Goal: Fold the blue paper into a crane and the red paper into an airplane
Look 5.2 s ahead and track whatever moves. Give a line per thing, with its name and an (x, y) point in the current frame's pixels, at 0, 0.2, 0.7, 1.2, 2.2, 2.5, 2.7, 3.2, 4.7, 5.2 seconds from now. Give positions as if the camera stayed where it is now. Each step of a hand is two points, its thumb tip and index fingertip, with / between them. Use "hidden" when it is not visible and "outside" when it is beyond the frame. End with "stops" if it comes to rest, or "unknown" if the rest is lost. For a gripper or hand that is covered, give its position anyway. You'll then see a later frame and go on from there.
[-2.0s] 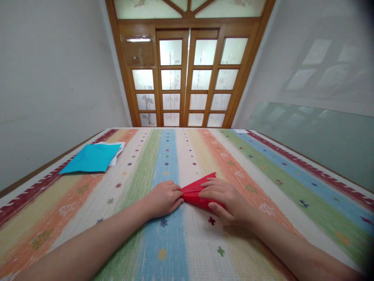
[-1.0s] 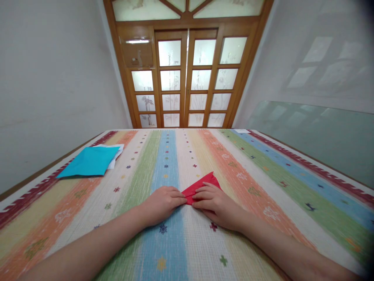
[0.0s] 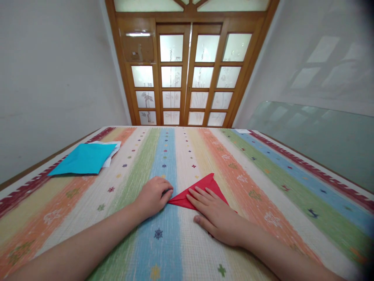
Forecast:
red paper airplane: (200, 194) (200, 194) (199, 205) (197, 204) (196, 207) (196, 208) (196, 209) (198, 211) (208, 202) (200, 207)
left hand: (172, 192)/(175, 192) (177, 201)/(179, 197) (177, 204)/(184, 203) (179, 208)/(185, 206) (179, 209)/(184, 208) (179, 209)/(184, 209) (180, 208)/(184, 208) (179, 208)/(185, 207) (180, 213)/(190, 210) (180, 229)/(194, 214)
right hand: (196, 220)/(187, 197) (194, 220)/(186, 198) (199, 208)/(195, 210) (199, 208)/(199, 208) (199, 204)/(197, 203) (199, 204)/(193, 197) (199, 203)/(193, 200) (199, 203)/(193, 203) (195, 216)/(185, 209) (195, 212)/(186, 195)

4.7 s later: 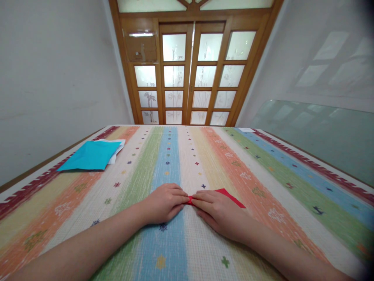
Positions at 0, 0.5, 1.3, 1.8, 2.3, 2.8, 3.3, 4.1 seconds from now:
red paper airplane: (212, 197) (204, 201) (203, 202) (202, 202) (201, 202) (200, 201) (204, 198) (197, 198)
left hand: (185, 207)/(194, 204) (185, 221)/(198, 208) (185, 212)/(183, 211) (178, 204)/(168, 205) (191, 228)/(200, 206) (190, 225)/(198, 209) (184, 209)/(189, 199) (181, 200)/(187, 199)
right hand: (199, 210)/(189, 203) (199, 207)/(190, 191) (209, 204)/(197, 194) (209, 205)/(197, 195) (205, 204)/(195, 193) (202, 204)/(192, 197) (213, 192)/(203, 182) (204, 202)/(194, 200)

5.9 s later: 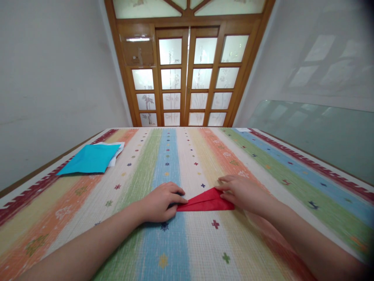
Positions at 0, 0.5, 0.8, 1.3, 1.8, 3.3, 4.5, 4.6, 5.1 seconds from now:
red paper airplane: (209, 201) (209, 201) (204, 202) (199, 203) (199, 204) (197, 202) (196, 204) (196, 204) (197, 197)
left hand: (176, 207)/(190, 205) (171, 210)/(190, 204) (174, 211)/(190, 206) (184, 210)/(189, 206) (186, 210)/(190, 207) (184, 206)/(189, 205) (182, 203)/(190, 200) (183, 203)/(190, 199) (184, 206)/(193, 204)
right hand: (223, 194)/(218, 193) (225, 193)/(217, 188) (214, 196)/(202, 192) (207, 210)/(195, 204) unknown

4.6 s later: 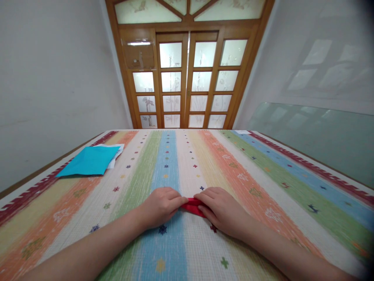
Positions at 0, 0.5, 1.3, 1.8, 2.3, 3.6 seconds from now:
left hand: (181, 206)/(189, 201) (182, 209)/(191, 207) (187, 226)/(193, 200) (185, 230)/(193, 208) (182, 208)/(185, 207) (188, 214)/(194, 211)
right hand: (201, 207)/(195, 202) (203, 203)/(196, 197) (205, 204)/(202, 208) (212, 192)/(204, 190) (206, 225)/(208, 219) (205, 196)/(211, 202)

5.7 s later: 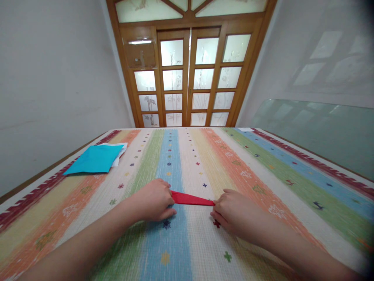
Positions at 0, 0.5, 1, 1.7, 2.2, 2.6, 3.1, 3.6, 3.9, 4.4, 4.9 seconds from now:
red paper airplane: (185, 198) (187, 200) (190, 203) (188, 202) (155, 196) (186, 196) (179, 187) (177, 178) (176, 177) (177, 175) (177, 173)
right hand: (215, 212)/(224, 220) (205, 204)/(206, 210) (201, 209)/(195, 206) (198, 206)/(195, 205) (197, 208)/(200, 212) (205, 195)/(207, 199) (211, 185)/(212, 192) (213, 184)/(209, 187) (212, 184)/(210, 190) (212, 184)/(210, 192) (212, 186)/(212, 195)

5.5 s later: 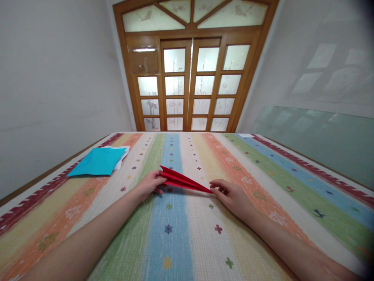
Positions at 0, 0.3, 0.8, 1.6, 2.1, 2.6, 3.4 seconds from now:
red paper airplane: (179, 180) (179, 179) (180, 179) (194, 162) (213, 155) (222, 149) (222, 149)
left hand: (169, 180)/(169, 177) (169, 179)/(169, 176) (170, 182)/(171, 177) (165, 175)/(166, 171) (172, 188)/(175, 185) (174, 192)/(178, 181) (173, 193)/(177, 182)
right hand: (213, 189)/(210, 186) (211, 194)/(209, 194) (213, 194)/(209, 194) (218, 183)/(218, 186) (236, 172)/(235, 173) (241, 161)/(240, 162) (242, 160)/(241, 161)

